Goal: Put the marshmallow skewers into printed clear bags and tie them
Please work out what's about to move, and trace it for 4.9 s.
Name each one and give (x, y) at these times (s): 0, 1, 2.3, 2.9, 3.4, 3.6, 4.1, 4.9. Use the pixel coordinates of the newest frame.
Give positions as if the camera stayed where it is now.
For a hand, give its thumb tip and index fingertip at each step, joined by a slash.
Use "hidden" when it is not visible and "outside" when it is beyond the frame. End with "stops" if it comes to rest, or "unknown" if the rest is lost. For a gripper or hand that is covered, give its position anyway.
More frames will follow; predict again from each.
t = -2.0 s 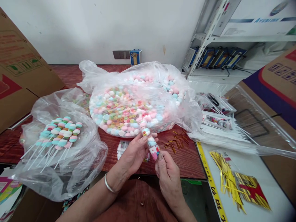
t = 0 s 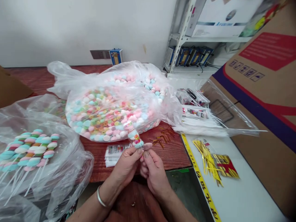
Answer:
marshmallow skewer in printed clear bag: (135, 137) (144, 143) (145, 132) (150, 136) (146, 151) (142, 179) (83, 188) hidden
gold twist tie: hidden hidden (140, 144) (141, 145) (151, 154) (148, 158) (84, 205) hidden
left hand: (144, 151)/(148, 151) (136, 149)/(139, 149) (141, 142)/(141, 144) (139, 146)/(143, 143) (137, 159)/(151, 161) (140, 164)/(157, 171) (79, 182)/(85, 163) (126, 186)/(134, 180)
right hand: (144, 153)/(143, 161) (169, 137)/(168, 139) (142, 143)/(144, 144) (142, 146)/(141, 148) (149, 156)/(148, 161) (150, 160)/(152, 163) (107, 186)/(99, 192) (136, 144)/(133, 143)

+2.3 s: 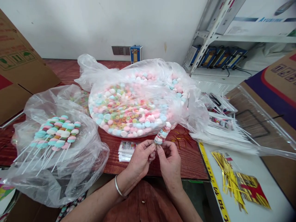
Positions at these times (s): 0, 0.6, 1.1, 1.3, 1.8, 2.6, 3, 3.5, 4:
marshmallow skewer in printed clear bag: (162, 134) (168, 139) (163, 154) (157, 182) (103, 179) hidden hidden hidden hidden
gold twist tie: (156, 145) (156, 147) (168, 158) (165, 161) (104, 196) hidden hidden hidden hidden
left hand: (158, 144)/(157, 146) (155, 147)/(159, 145) (152, 160)/(167, 166) (156, 166)/(175, 178) (100, 172)/(105, 155) (140, 185)/(147, 180) (147, 172)/(150, 176) (139, 158)/(146, 158) (136, 146)/(138, 144)
right hand: (159, 145)/(160, 146) (158, 148)/(156, 150) (166, 160)/(165, 165) (168, 164)/(168, 168) (123, 182)/(116, 186) (150, 144)/(146, 143) (147, 145)/(145, 148) (148, 147)/(148, 151) (144, 150)/(143, 151)

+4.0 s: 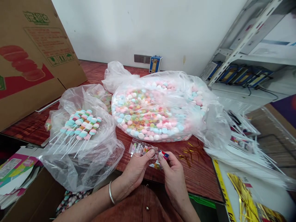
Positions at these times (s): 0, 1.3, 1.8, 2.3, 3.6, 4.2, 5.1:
printed clear bag: (152, 152) (143, 152) hidden hidden (146, 148) (149, 145) (154, 142)
pastel marshmallow skewer: hidden hidden (90, 130) (139, 134) (171, 165) (160, 167) (159, 155)
left hand: (154, 150)/(154, 149) (147, 148)/(145, 150) unknown
right hand: (160, 155)/(158, 156) (155, 160)/(156, 151) (81, 140)/(85, 138) (152, 155)/(148, 149) (195, 200)/(189, 185) (167, 194)/(165, 205) (167, 178)/(164, 183)

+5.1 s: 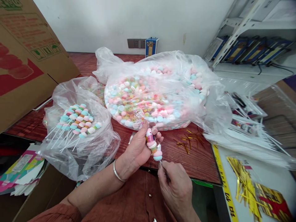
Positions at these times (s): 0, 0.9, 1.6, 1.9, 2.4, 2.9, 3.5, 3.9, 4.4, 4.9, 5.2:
printed clear bag: (147, 131) (158, 138) (161, 132) (168, 136) (171, 136) (156, 131) (165, 138) (166, 140) (177, 147) (181, 141) (180, 139)
pastel marshmallow skewer: (153, 144) (157, 138) (160, 131) (168, 135) (171, 138) (156, 131) (165, 138) (166, 140) (176, 148) (181, 141) (180, 139)
gold twist tie: hidden hidden hidden hidden hidden hidden (186, 145) (184, 145) (177, 144) (169, 144) (169, 145)
left hand: (147, 119)/(152, 126) (164, 130)/(166, 128) (171, 138)/(178, 141) (175, 146)/(181, 146) (174, 152)/(178, 154) (159, 140)/(159, 140) (159, 145)/(160, 146) (155, 144)/(158, 145) (160, 148)/(165, 151) (164, 144)/(169, 143) (166, 143)/(167, 145)
right hand: (162, 165)/(159, 169) (168, 152)/(164, 156) (171, 147)/(165, 148) (175, 146)/(172, 156) (173, 155)/(170, 163) (194, 146)/(191, 148) (195, 147)/(193, 149) (194, 147)/(190, 148) (181, 153)/(177, 144) (171, 154)/(166, 148) (172, 150)/(170, 149)

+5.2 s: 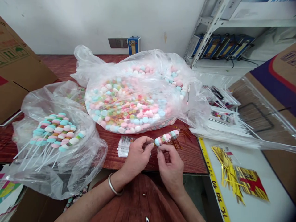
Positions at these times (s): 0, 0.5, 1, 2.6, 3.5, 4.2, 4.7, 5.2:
printed clear bag: hidden hidden hidden (133, 146) (141, 142) (140, 143) (140, 144) (124, 132)
left hand: (153, 143)/(155, 145) (157, 142)/(155, 143) (154, 144)/(160, 141) (68, 201)/(72, 199) (139, 140)/(141, 136) (141, 141)/(138, 144) (140, 140)/(137, 145) (119, 131)/(116, 138)
right hand: (160, 150)/(158, 149) (156, 146)/(155, 143) (158, 147)/(156, 153) (147, 143)/(145, 145) (147, 145)/(146, 146) (147, 146)/(149, 154) (146, 147)/(152, 159) (160, 163)/(132, 171)

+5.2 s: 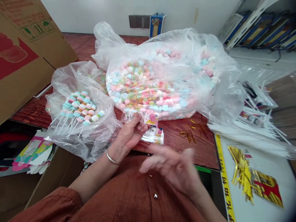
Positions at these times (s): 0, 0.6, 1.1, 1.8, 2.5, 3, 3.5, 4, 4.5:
printed clear bag: (142, 117) (138, 124) (144, 130) hidden hidden (148, 127) stops
pastel marshmallow skewer: (94, 118) (94, 118) (94, 118) (94, 118) (99, 116) (179, 136) (174, 140) (175, 141) (173, 142)
left hand: (142, 114)/(137, 120) (139, 119)/(134, 125) (144, 124)/(141, 127) unknown
right hand: (181, 149)/(151, 152) (157, 163)/(153, 162) (152, 141)/(149, 133) (120, 135)/(116, 129) (101, 130)/(105, 120) (191, 159)/(185, 156) (190, 163)/(182, 160) (194, 168)/(189, 158) (190, 167)/(185, 158)

